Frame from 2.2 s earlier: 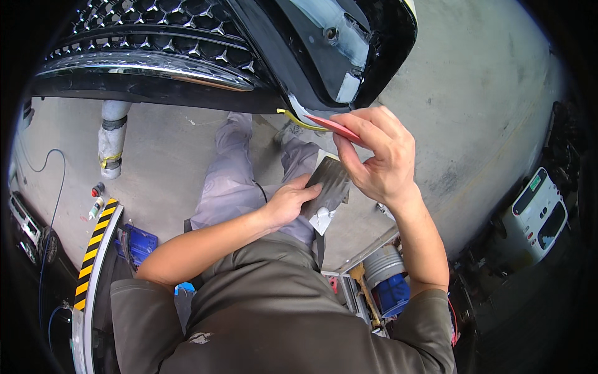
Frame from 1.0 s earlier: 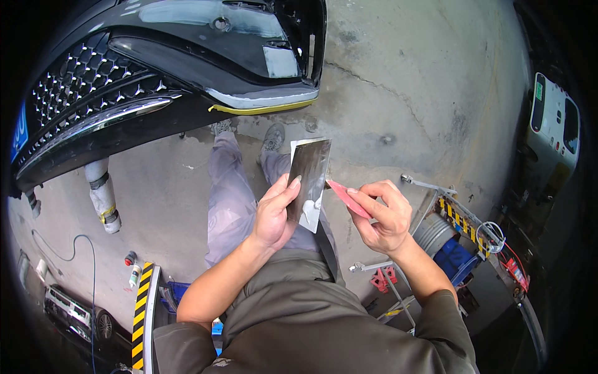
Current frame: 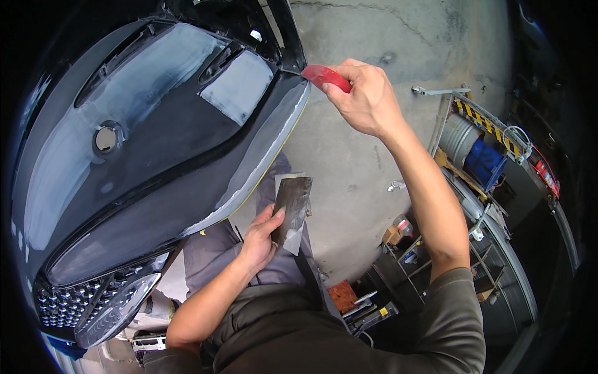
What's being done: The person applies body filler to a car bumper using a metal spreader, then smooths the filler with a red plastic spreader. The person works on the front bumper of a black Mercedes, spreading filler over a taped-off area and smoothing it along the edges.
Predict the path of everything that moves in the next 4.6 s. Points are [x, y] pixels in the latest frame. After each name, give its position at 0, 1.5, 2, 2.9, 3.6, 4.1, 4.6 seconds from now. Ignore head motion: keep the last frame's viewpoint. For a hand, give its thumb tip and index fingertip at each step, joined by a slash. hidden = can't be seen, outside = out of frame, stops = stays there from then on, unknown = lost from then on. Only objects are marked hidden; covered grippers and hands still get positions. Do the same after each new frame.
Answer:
red plastic spreader: [326, 78] [320, 77] [324, 92] [326, 105] [253, 202] [325, 257] [261, 217]
metal spreaders with filler: [292, 212] [299, 198] [295, 199] [295, 201] [280, 224] [304, 201] [281, 212]
left hand: [280, 211]/[291, 205] [288, 198]/[296, 193] [285, 198]/[292, 194] [284, 200]/[292, 195] [281, 198]/[291, 191] [291, 202]/[300, 199] [281, 199]/[293, 191]
right hand: [328, 83]/[327, 74] [327, 78]/[327, 69] [325, 100]/[326, 90] [326, 106]/[330, 101] [262, 195]/[260, 183] [336, 261]/[325, 250] [263, 225]/[254, 199]

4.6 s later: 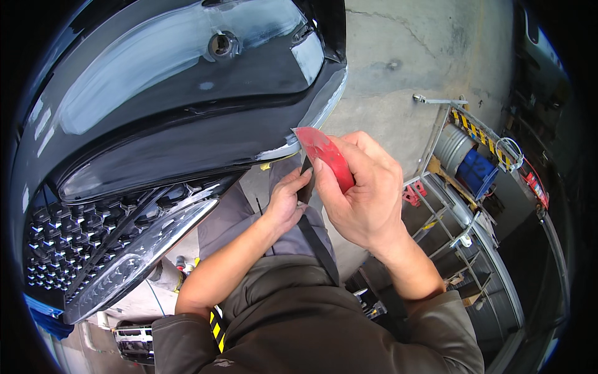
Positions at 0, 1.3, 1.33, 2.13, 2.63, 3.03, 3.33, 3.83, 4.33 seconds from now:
red plastic spreader: [324, 157] [393, 219] [400, 214] [400, 207] [398, 216] [377, 227] [401, 138] [350, 67] [354, 65]
metal spreaders with filler: [306, 181] [366, 175] [368, 176] [376, 171] [363, 164] [358, 164] [329, 177] [320, 175] [318, 176]
left hand: [308, 169]/[319, 164] [358, 175]/[365, 168] [360, 174]/[366, 167] [368, 176]/[364, 173] [361, 163]/[357, 162] [355, 166]/[348, 166] [325, 176]/[318, 175] [315, 174]/[307, 171] [312, 174]/[302, 165]
right hand: [324, 165]/[320, 140] [391, 225]/[389, 211] [395, 222]/[394, 210] [405, 226]/[400, 211] [401, 232]/[396, 216] [392, 235]/[381, 221] [402, 132]/[395, 125] [347, 67]/[348, 61] [354, 62]/[351, 57]

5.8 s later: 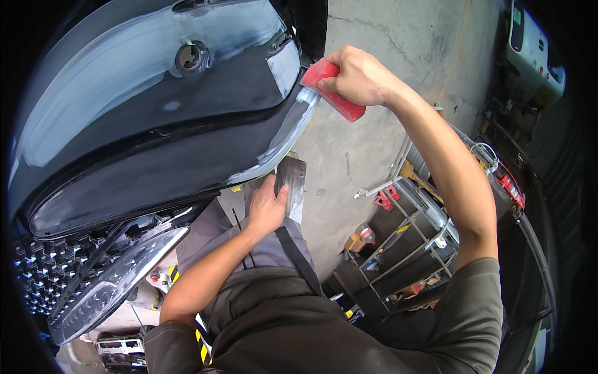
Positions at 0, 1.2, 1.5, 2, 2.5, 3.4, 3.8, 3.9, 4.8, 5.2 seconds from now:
red plastic spreader: [330, 88] [342, 108] [341, 82] [333, 75] [323, 115] [356, 109] [334, 72] [331, 72] [302, 146] [296, 170]
metal spreaders with filler: [291, 188] [289, 185] [285, 186] [283, 188] [285, 186] [277, 183] [274, 187] [274, 187] [277, 185] [273, 182]
left hand: [285, 186]/[276, 180] [282, 182]/[273, 173] [279, 184]/[271, 181] [278, 185]/[270, 182] [280, 184]/[272, 182] [273, 179]/[265, 177] [270, 184]/[262, 183] [270, 184]/[262, 181] stops
right hand: [325, 84]/[322, 79] [327, 101]/[323, 96] [338, 78]/[339, 69] [330, 72]/[328, 65] [315, 110]/[316, 105] [345, 99]/[341, 94] [332, 69]/[329, 60] [330, 68]/[327, 60] [291, 143]/[296, 137] [294, 152]/[289, 144]

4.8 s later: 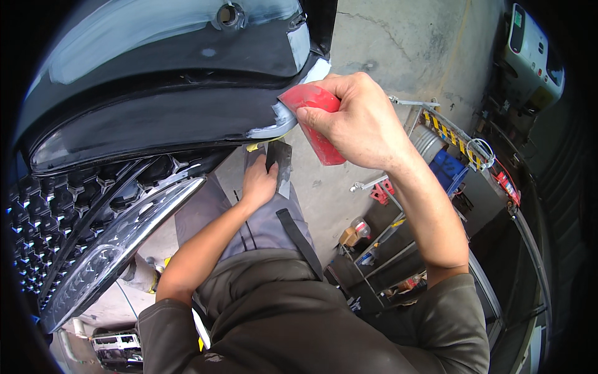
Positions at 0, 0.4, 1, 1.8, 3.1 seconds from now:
red plastic spreader: [314, 117] [310, 135] [349, 194] [336, 74] [337, 86]
metal spreaders with filler: [279, 167] [275, 164] [314, 167] [287, 164] [273, 162]
left hand: [275, 164]/[267, 164] [276, 164]/[269, 162] [305, 164]/[313, 160] [279, 162]/[284, 159] [264, 162]/[271, 158]
right hand: [304, 112]/[308, 109] [311, 115]/[304, 111] [353, 205]/[350, 188] [340, 75]/[332, 69] [335, 88]/[331, 79]

